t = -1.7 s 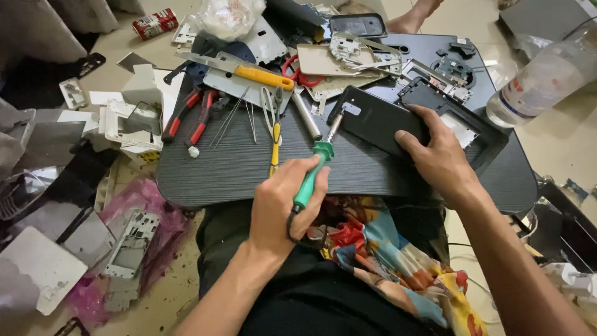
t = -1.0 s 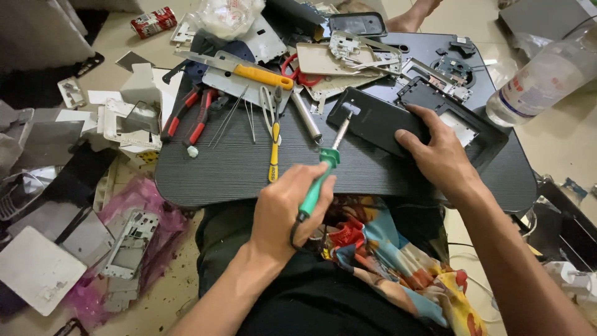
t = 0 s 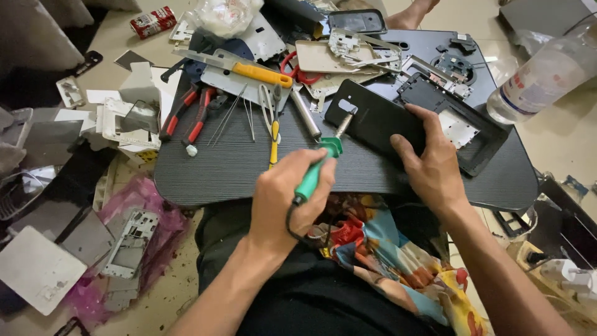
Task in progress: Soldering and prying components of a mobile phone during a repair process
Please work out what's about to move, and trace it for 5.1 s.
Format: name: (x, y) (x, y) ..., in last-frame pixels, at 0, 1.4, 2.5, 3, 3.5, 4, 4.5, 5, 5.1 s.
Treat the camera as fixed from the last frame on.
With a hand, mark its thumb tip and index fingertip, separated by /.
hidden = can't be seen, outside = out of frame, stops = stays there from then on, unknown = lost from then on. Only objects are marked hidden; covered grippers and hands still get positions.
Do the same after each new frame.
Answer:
green-handled soldering iron: (327, 152) (325, 153) (321, 154) (324, 157) (307, 148) (326, 162) (335, 158) (341, 162) (342, 163)
black smartphone body: (377, 120) (375, 121) (374, 120) (372, 122) (399, 109) (374, 140) (379, 144) (365, 153) (365, 152)
left hand: (335, 163)/(332, 156) (336, 171)/(328, 157) (330, 170)/(325, 160) (328, 170)/(329, 164) (314, 163)/(308, 151) (335, 176)/(325, 157) (345, 174)/(336, 155) (352, 184)/(341, 162) (350, 184)/(342, 164)
right hand: (394, 135)/(409, 104) (393, 128)/(404, 104) (395, 129)/(403, 102) (392, 134)/(402, 105) (404, 132)/(418, 104) (380, 196)/(378, 166) (377, 168)/(401, 139) (386, 151)/(394, 130) (387, 147)/(392, 127)

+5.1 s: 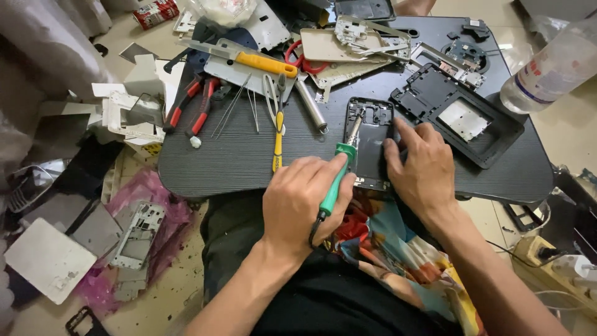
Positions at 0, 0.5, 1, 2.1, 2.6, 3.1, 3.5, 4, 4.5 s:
left hand: (353, 177)/(344, 156) (352, 162)/(349, 148) (355, 171)/(350, 155) (358, 175)/(353, 158) (363, 186)/(362, 172) (359, 178)/(360, 170) (359, 182)/(360, 173) (361, 181)/(361, 174) (361, 178)/(360, 172)

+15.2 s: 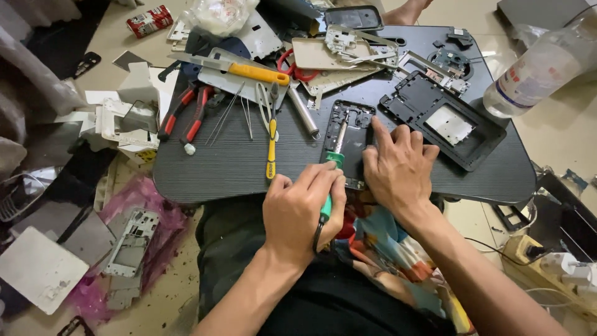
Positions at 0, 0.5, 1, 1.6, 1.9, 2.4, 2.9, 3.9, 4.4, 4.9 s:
left hand: (342, 178)/(341, 175) (339, 179)/(340, 175) (343, 175)/(343, 171) (342, 178)/(342, 174) (340, 179)/(340, 173) (342, 173)/(343, 169) (340, 175)/(341, 172) (338, 178)/(339, 173) (332, 186)/(334, 182) (340, 180)/(341, 173)

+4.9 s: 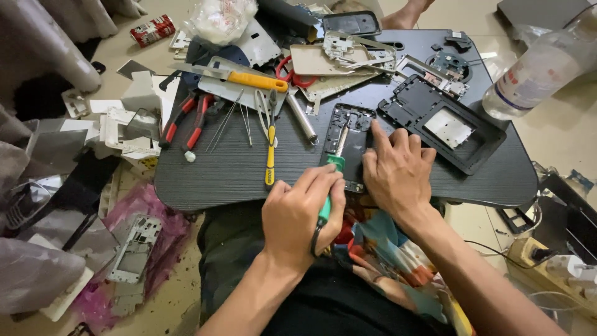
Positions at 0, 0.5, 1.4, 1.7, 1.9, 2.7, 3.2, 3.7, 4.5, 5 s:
green-handled soldering iron: (335, 163) (332, 164) (332, 166) (332, 163) (327, 163) (458, 135) (521, 149) (515, 148) (483, 142) (470, 142)
black plastic tablet frame: (442, 123) (442, 123) (442, 123) (442, 123) (442, 123) (442, 123) (442, 121) (435, 122) (299, 60) (223, 85)
left hand: (340, 184)/(341, 177) (338, 185)/(337, 179) (339, 183)/(339, 178) (338, 182)/(339, 176) (333, 181)/(333, 176) (418, 158)/(440, 123) (426, 149)/(438, 139) (433, 151)/(437, 147) (311, 95)/(331, 77) (250, 108)/(253, 95)
right hand: (374, 150)/(375, 123) (377, 150)/(375, 122) (375, 150)/(374, 121) (375, 150)/(375, 121) (377, 148)/(377, 118) (464, 167)/(450, 151) (528, 172)/(528, 165) (518, 169)/(523, 164) (495, 163)/(498, 153) (479, 162)/(490, 140)

